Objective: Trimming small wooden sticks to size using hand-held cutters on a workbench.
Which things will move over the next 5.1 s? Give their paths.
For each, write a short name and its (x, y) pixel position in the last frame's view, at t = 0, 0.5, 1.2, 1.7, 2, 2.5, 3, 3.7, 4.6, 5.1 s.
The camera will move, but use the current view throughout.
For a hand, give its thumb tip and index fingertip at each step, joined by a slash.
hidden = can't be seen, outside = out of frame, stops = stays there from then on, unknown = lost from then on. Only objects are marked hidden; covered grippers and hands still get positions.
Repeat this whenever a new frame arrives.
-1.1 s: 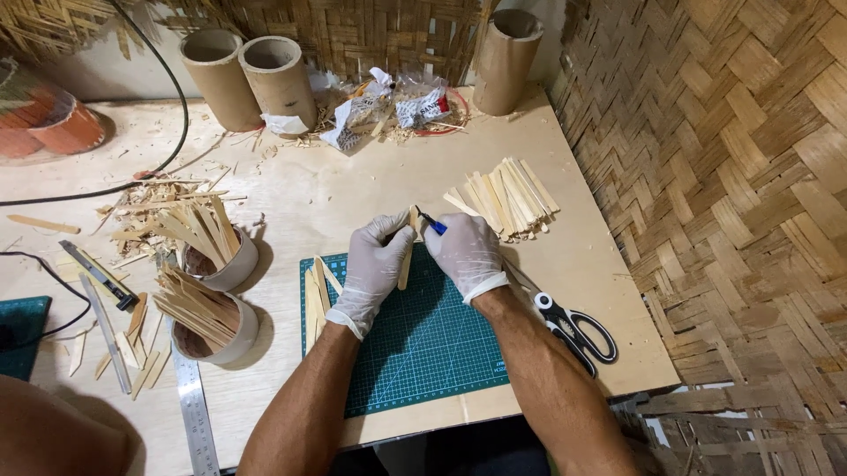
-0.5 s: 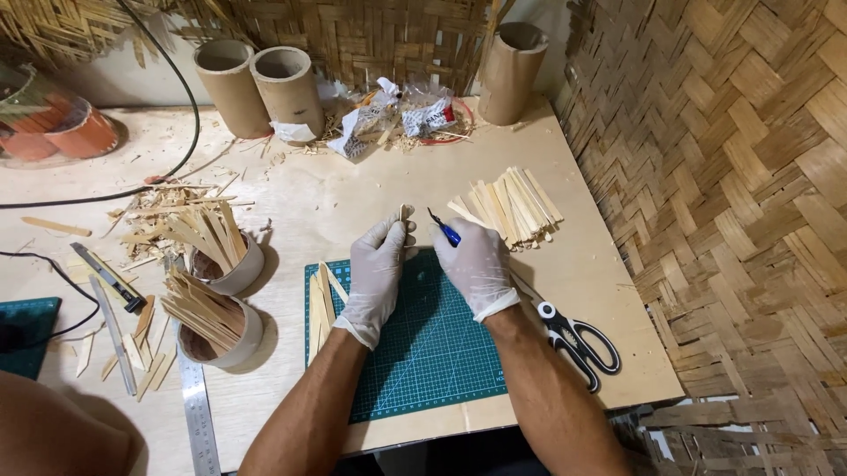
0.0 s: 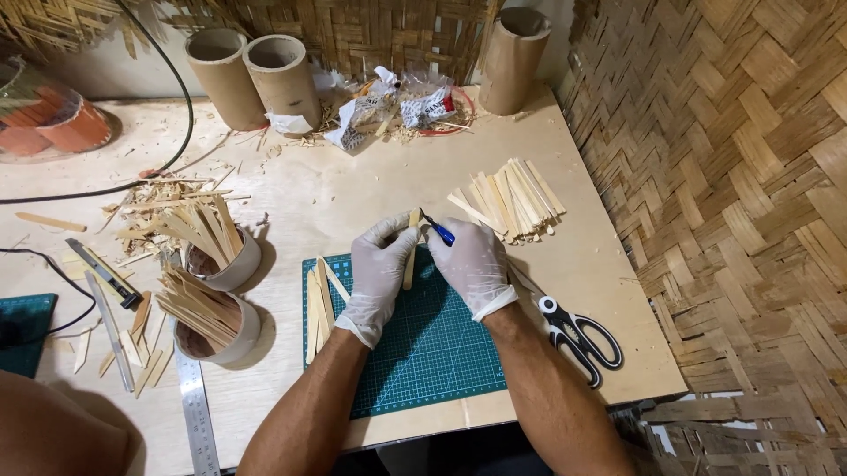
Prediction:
flat wooden stick: (410, 250) (411, 250) (409, 254) (409, 255) (407, 256) (403, 249) (411, 244) (415, 247) (416, 250) (389, 241)
left hand: (427, 223)/(418, 211) (424, 224)/(417, 208) (426, 228)/(417, 212) (421, 228)/(418, 215) (420, 229)/(413, 211) (418, 223)/(413, 208) (416, 216)/(408, 207) (426, 220)/(418, 209) (428, 222)/(419, 209) (392, 214)/(381, 198)
right hand: (420, 224)/(437, 241) (419, 225)/(432, 239) (422, 236)/(434, 247) (423, 230)/(434, 245) (418, 229)/(433, 243) (413, 229)/(432, 250) (416, 218)/(424, 220) (421, 230)/(426, 230) (422, 224)/(437, 235) (435, 221)/(446, 222)

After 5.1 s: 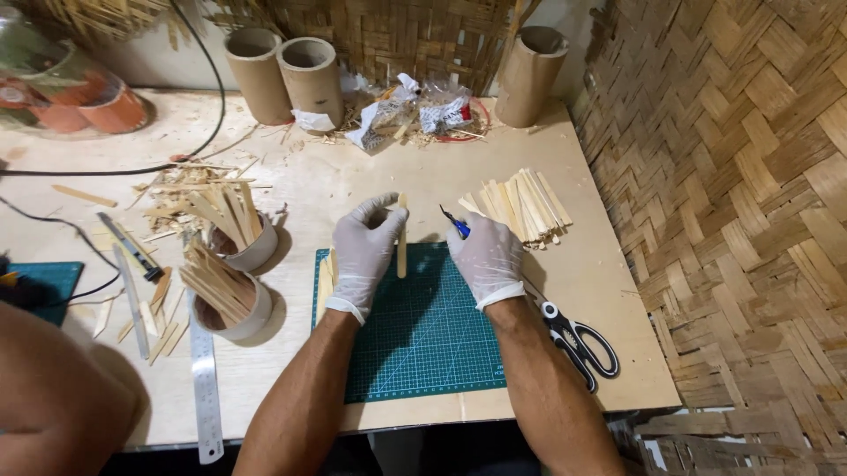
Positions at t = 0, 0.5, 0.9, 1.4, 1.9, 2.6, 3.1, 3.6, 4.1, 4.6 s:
blue-handled cutters: (458, 226) (458, 225) (458, 232) (535, 215) (525, 233) (545, 229) (468, 284) (451, 258) stops
flat wooden stick: (401, 238) (341, 286) hidden hidden hidden hidden hidden hidden hidden hidden
small bunch of trimmed wooden sticks: (326, 283) (326, 283) (341, 279) (334, 306) stops
left hand: (406, 213)/(396, 197) (349, 271)/(320, 273) (351, 299)/(329, 298) (424, 281)/(423, 272) (417, 284)/(422, 274) (432, 294)/(438, 279) (413, 242)/(411, 229) (428, 256)/(425, 240) (434, 260)/(430, 242) (435, 259)/(439, 247)
right hand: (446, 223)/(456, 226) (447, 221)/(459, 229) (450, 233)/(456, 236) (527, 230)/(528, 232) (521, 251)/(523, 245) (522, 250)/(519, 255) (447, 303)/(446, 297) (437, 255)/(440, 255) (440, 260)/(443, 256) (448, 263)/(447, 250)

